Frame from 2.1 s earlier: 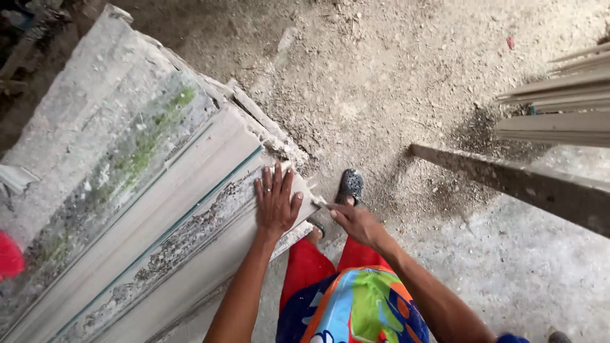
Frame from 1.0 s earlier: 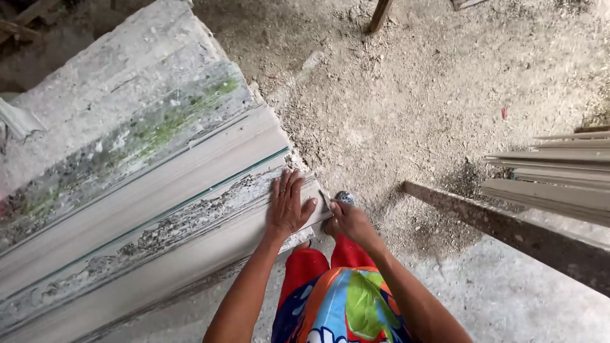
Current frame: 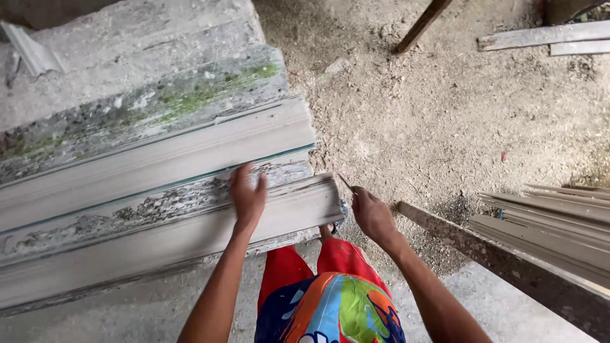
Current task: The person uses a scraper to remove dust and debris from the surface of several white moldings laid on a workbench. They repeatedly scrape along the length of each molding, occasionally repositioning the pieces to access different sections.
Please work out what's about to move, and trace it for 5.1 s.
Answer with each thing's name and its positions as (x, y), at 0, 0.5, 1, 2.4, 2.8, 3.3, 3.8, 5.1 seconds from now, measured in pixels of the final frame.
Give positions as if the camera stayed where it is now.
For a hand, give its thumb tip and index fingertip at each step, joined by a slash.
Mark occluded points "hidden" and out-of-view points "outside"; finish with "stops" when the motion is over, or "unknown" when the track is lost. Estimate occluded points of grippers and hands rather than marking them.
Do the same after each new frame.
small metal scraper with red-tipped handle: (352, 191) (377, 185) (425, 180) (279, 186) (177, 213) (178, 217) (116, 233) outside
left hand: (262, 175)/(254, 169) (202, 229)/(172, 241) (205, 234)/(174, 243) (207, 229)/(176, 237) (208, 226)/(177, 234) (143, 247)/(104, 268) (138, 253)/(109, 260) outside
right hand: (353, 200)/(351, 193) (362, 197)/(363, 181) (422, 183)/(412, 180) (280, 194)/(281, 185) (177, 223)/(183, 212) (171, 224)/(182, 211) (110, 241)/(121, 229) outside

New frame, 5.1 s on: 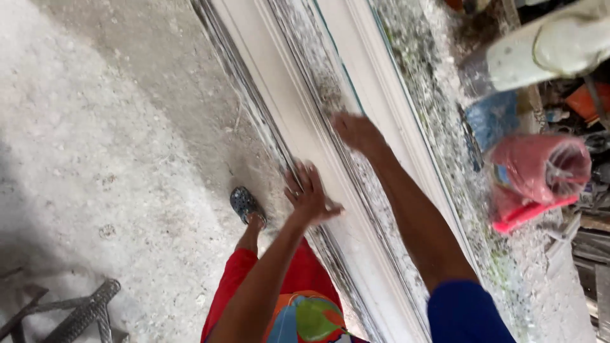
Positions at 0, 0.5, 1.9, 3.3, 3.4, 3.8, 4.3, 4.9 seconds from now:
small metal scraper with red-tipped handle: (335, 117) (295, 43) outside outside outside outside outside outside
left hand: (343, 212)/(311, 167) (337, 194)/(307, 161) outside outside outside outside outside outside
right hand: (331, 125)/(338, 131) (298, 40)/(301, 53) outside outside outside outside outside outside

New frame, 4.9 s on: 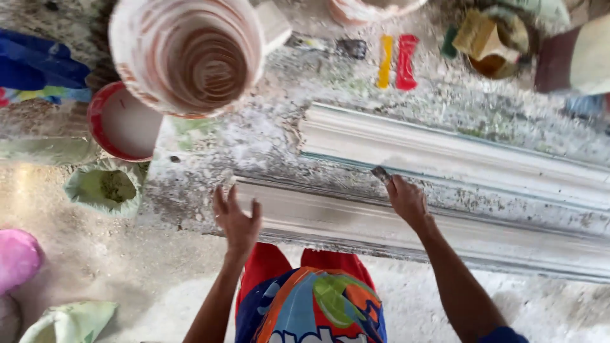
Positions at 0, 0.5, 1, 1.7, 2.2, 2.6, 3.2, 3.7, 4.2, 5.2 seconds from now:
small metal scraper with red-tipped handle: (384, 177) (383, 177) (334, 165) (348, 211) (342, 177) (428, 193) (471, 197) (435, 196) (426, 193) (540, 218)
left hand: (256, 203)/(234, 186) (295, 213)/(252, 192) (297, 216)/(254, 188) (298, 215)/(253, 188) (319, 168)/(318, 129) (321, 174)/(317, 132) (332, 169)/(320, 130) (417, 156)/(400, 125) (410, 154)/(406, 124) (404, 160)/(405, 129)
right hand: (383, 182)/(388, 184) (383, 186)/(379, 180) (344, 172)/(341, 165) (351, 201)/(347, 194) (351, 176)/(345, 175) (405, 204)/(420, 193) (468, 198)/(467, 192) (449, 195)/(438, 190) (434, 197)/(421, 192) (527, 209)/(527, 212)

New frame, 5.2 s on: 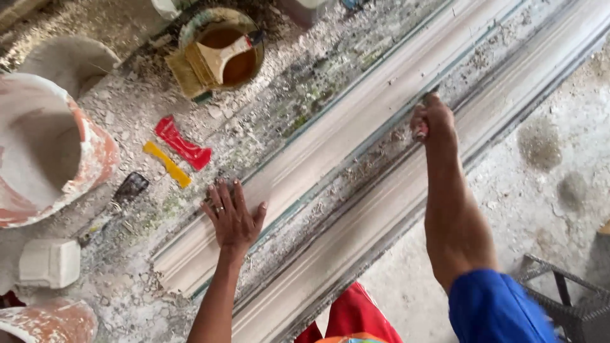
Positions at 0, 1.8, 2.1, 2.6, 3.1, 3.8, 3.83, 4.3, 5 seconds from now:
small metal scraper with red-tipped handle: (428, 103) (417, 95) (457, 64) (512, 14) (463, 62) (479, 49) (491, 39) (522, 15) (531, 9)
left hand: (262, 200)/(234, 177) (265, 199)/(235, 175) (345, 115)/(321, 94) (380, 89)/(359, 67) (376, 92)/(356, 70) (377, 95)/(352, 74) (377, 95)/(351, 74) (424, 54)/(392, 37) (449, 34)/(426, 14)
right hand: (411, 107)/(414, 109) (416, 111)/(418, 99) (472, 67)/(456, 65) (483, 57)/(487, 42) (468, 54)/(449, 71) (478, 49)/(471, 55) (490, 42)/(485, 45) (516, 11)/(526, 10) (499, 28)/(502, 36)

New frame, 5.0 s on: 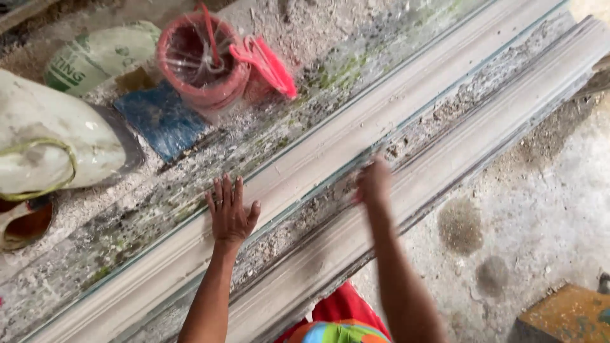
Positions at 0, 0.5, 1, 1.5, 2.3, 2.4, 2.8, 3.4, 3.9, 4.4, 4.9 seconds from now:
small metal scraper with red-tipped handle: (374, 162) (393, 145) (286, 237) (391, 158) (437, 125) (394, 155) (458, 96) (378, 150) (435, 104) (517, 62) (428, 118)
left hand: (259, 203)/(240, 179) (260, 201)/(240, 177) (259, 202)/(240, 177) (260, 201)/(239, 176) (257, 202)/(235, 179) (257, 203)/(235, 179) (256, 202)/(235, 180) (262, 202)/(239, 179) (389, 103)/(372, 80) (391, 103)/(373, 81) (385, 105)/(369, 82)
right hand: (345, 176)/(350, 182) (393, 143)/(385, 147) (273, 238)/(288, 232) (385, 161)/(383, 162) (429, 138)/(427, 134) (397, 160)/(386, 157) (459, 97)/(460, 96) (377, 157)/(387, 140) (433, 100)/(432, 103) (506, 68)/(505, 71) (420, 112)/(425, 115)

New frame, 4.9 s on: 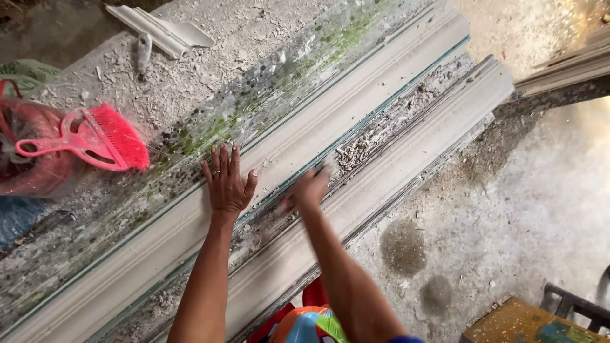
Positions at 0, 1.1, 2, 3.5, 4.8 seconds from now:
small metal scraper with red-tipped handle: (316, 173) (370, 130) (453, 60) (431, 95) (435, 94)
left hand: (254, 171)/(235, 147) (256, 171)/(235, 149) (256, 174)/(237, 151) (250, 181)/(228, 157) (248, 181)/(227, 156)
right hand: (305, 170)/(316, 169) (369, 127)/(362, 136) (452, 50)/(442, 65) (426, 102)/(432, 102) (449, 99)/(437, 98)

